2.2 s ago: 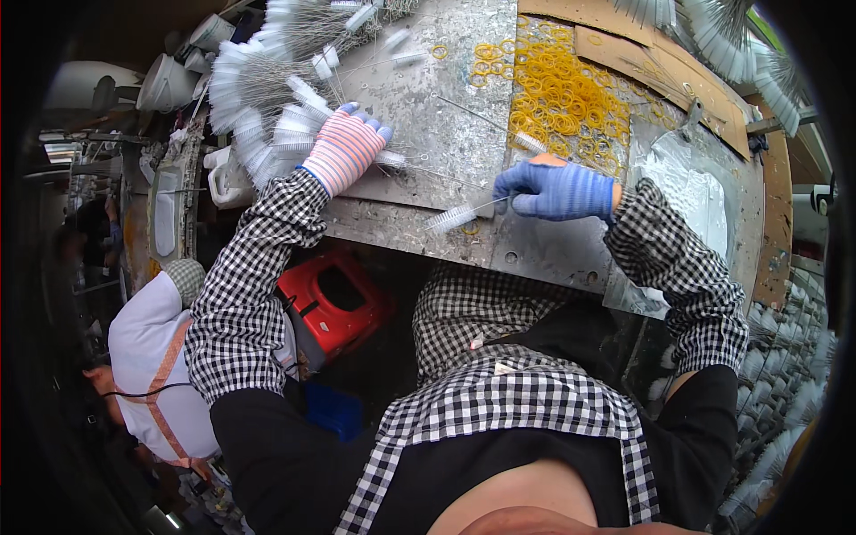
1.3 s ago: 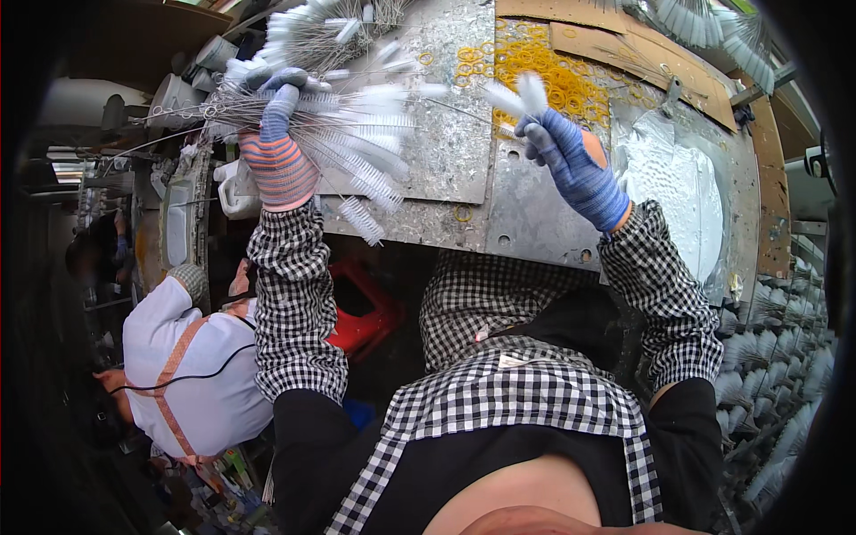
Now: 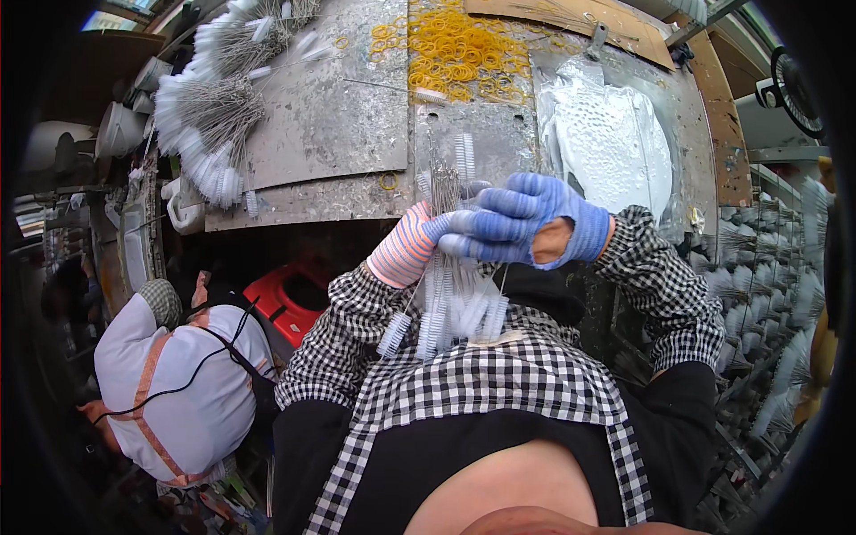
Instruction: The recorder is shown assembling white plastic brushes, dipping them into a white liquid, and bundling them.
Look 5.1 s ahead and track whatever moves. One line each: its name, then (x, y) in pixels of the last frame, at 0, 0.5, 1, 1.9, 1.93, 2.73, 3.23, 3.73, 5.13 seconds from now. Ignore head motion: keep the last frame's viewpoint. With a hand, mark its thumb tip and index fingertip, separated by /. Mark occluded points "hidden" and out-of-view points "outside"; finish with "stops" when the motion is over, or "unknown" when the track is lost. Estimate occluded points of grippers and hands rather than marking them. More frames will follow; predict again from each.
bundle of white wire-handled brushes: (448, 267) (449, 275) (436, 271) (426, 261) (428, 265) (420, 260) (451, 206) (445, 206) (330, 222)
white wire-handled brush: (464, 167) (463, 162) (472, 134) (460, 231) (464, 252) hidden hidden hidden hidden
left hand: (465, 221)/(479, 196) (469, 223)/(475, 187) (458, 230)/(467, 204) (430, 211)/(427, 201) (435, 211)/(433, 202) (422, 201)/(427, 188) (481, 125)/(477, 98) (447, 126)/(470, 107) (290, 179)/(299, 177)
right hand: (501, 238)/(455, 235) (488, 218)/(451, 190) (570, 140)/(547, 119) (472, 224)/(468, 213) (475, 246)/(473, 239) (457, 129)/(445, 144) (416, 125)/(388, 81) (417, 133)/(370, 78) (394, 179)/(395, 159)

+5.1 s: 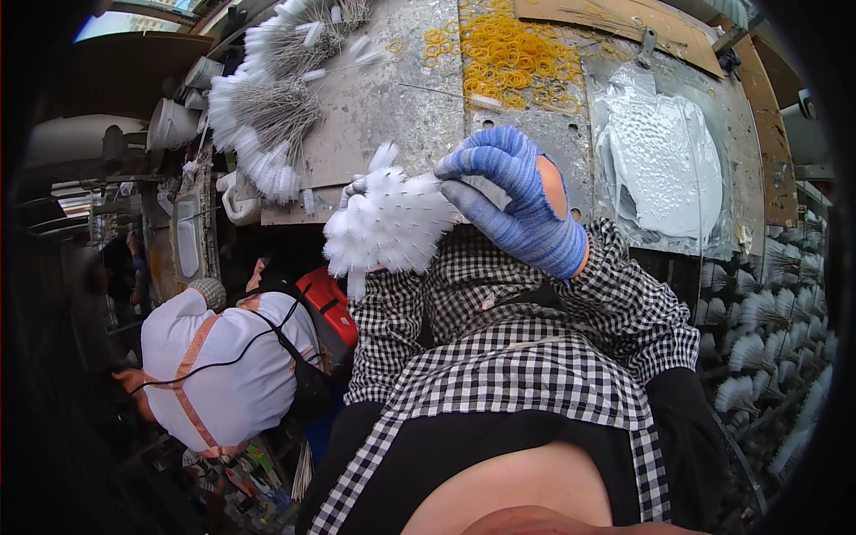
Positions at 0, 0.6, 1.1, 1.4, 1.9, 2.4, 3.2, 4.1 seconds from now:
bundle of white wire-handled brushes: (388, 221) (424, 264) (417, 237) (490, 165) (545, 161) (521, 138) hidden hidden
white wire-handled brush: (455, 95) (455, 95) (427, 91) (509, 170) hidden hidden hidden hidden
left hand: (350, 178)/(359, 176) (414, 218)/(414, 203) (407, 196)/(399, 188) (525, 174)/(511, 113) (558, 170)/(568, 144) (546, 131)/(530, 82) (568, 116)/(584, 106) (545, 137)/(565, 127)
right hand: (453, 187)/(454, 169) (448, 59)/(451, 53) (434, 91)/(436, 85) (509, 131)/(495, 105) (562, 151)/(526, 27) (493, 188)/(478, 52) (506, 154)/(516, 134) (513, 165)/(516, 146)

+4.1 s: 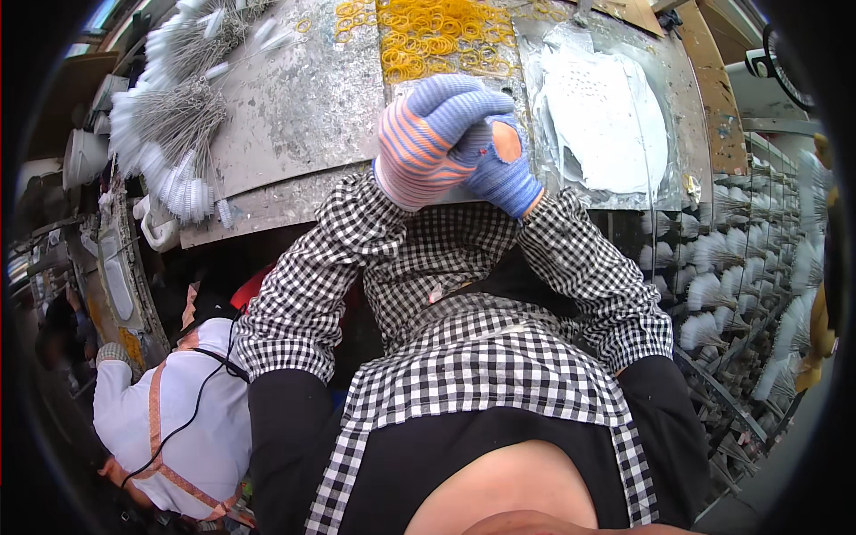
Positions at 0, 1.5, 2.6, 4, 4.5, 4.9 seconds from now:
left hand: (478, 105)/(504, 92) (468, 111)/(502, 96) (665, 100)/(680, 102) (662, 111)/(677, 112) (667, 122)/(674, 119) (667, 125)/(673, 122)
right hand: (439, 137)/(441, 116) (414, 159)/(420, 128) (577, 92)/(586, 72) (566, 109)/(573, 94) (563, 118)/(582, 92) (564, 115)/(588, 87)

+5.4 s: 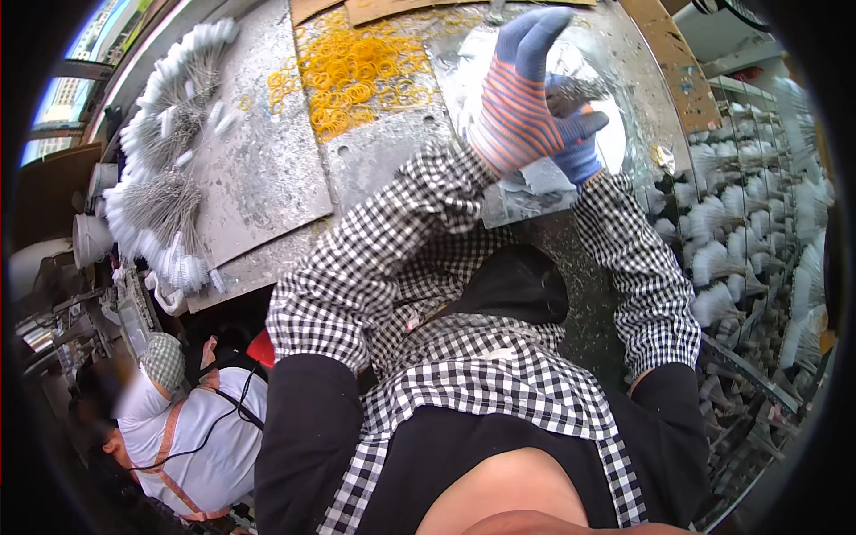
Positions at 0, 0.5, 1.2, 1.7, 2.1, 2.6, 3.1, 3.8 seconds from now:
bundle of white wire-handled brushes: (567, 100) (304, 127) (285, 148) (317, 160) (345, 181) (405, 188) (413, 232) (384, 169)
yellow rubber band: hidden hidden (355, 77) (384, 78) (422, 112) (424, 116) hidden hidden
left hand: (617, 121)/(589, 34) (371, 149)/(375, 143) (329, 135)/(329, 112) (345, 106)/(348, 109) (409, 189)/(412, 168) (454, 201)/(454, 179) (455, 251)/(463, 200) (371, 187)/(388, 169)
right hand: (512, 118)/(526, 70) (408, 123)/(403, 101) (356, 79)/(350, 70) (397, 88)/(354, 71) (393, 80)/(402, 60) (406, 65)/(395, 84) (374, 196)/(349, 163) (513, 142)/(495, 133)

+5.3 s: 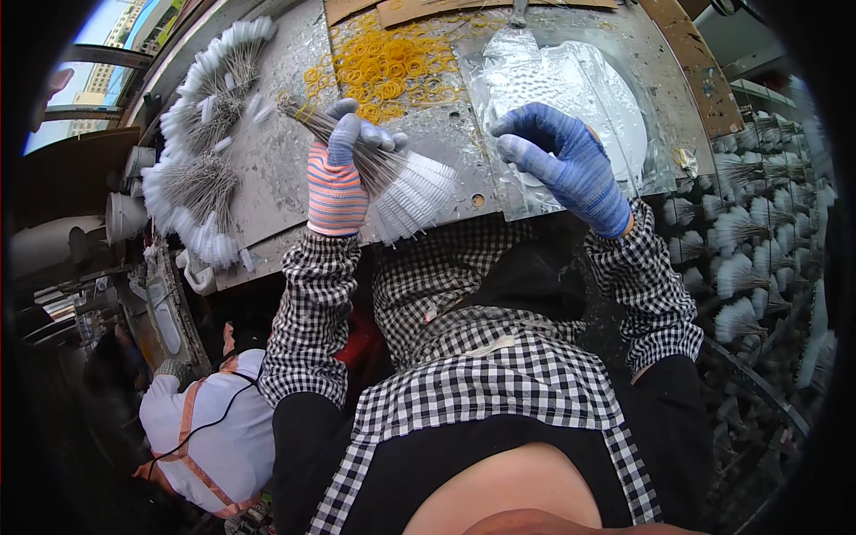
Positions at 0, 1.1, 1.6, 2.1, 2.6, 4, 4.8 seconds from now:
bundle of white wire-handled brushes: (374, 163) (590, 115) (555, 89) (484, 96) (495, 99) hidden hidden
yellow rubber band: (292, 106) (601, 122) hidden hidden hidden hidden hidden
left hand: (348, 119)/(353, 105) (570, 103)/(585, 99) (570, 58)/(567, 78) outside (543, 3)/outside (549, 86)/(564, 72) (567, 59)/(588, 37)
right hand: (506, 142)/(497, 136) (537, 118)/(534, 110) (530, 111)/(526, 104) (519, 89)/(540, 78) (516, 88)/(540, 67) (520, 106)/(519, 97) (522, 98)/(530, 95)

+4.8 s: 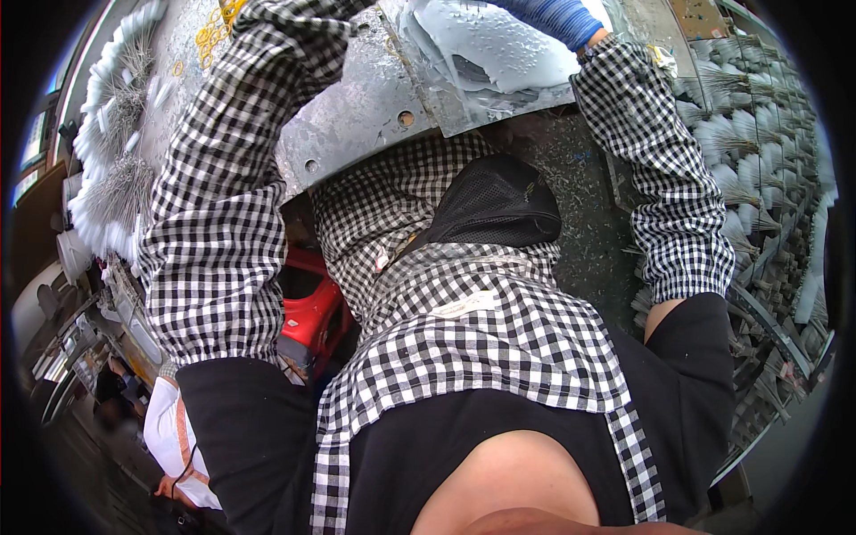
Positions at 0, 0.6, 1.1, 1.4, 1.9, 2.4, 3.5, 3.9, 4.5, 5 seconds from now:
bundle of white wire-handled brushes: hidden (440, 6) (410, 6) (413, 6) (410, 2) outside outside outside (536, 3) outside
left hand: outside outside outside outside outside outside outside outside outside (434, 3)/outside
right hand: outside outside outside outside outside outside outside outside outside (466, 9)/(459, 4)

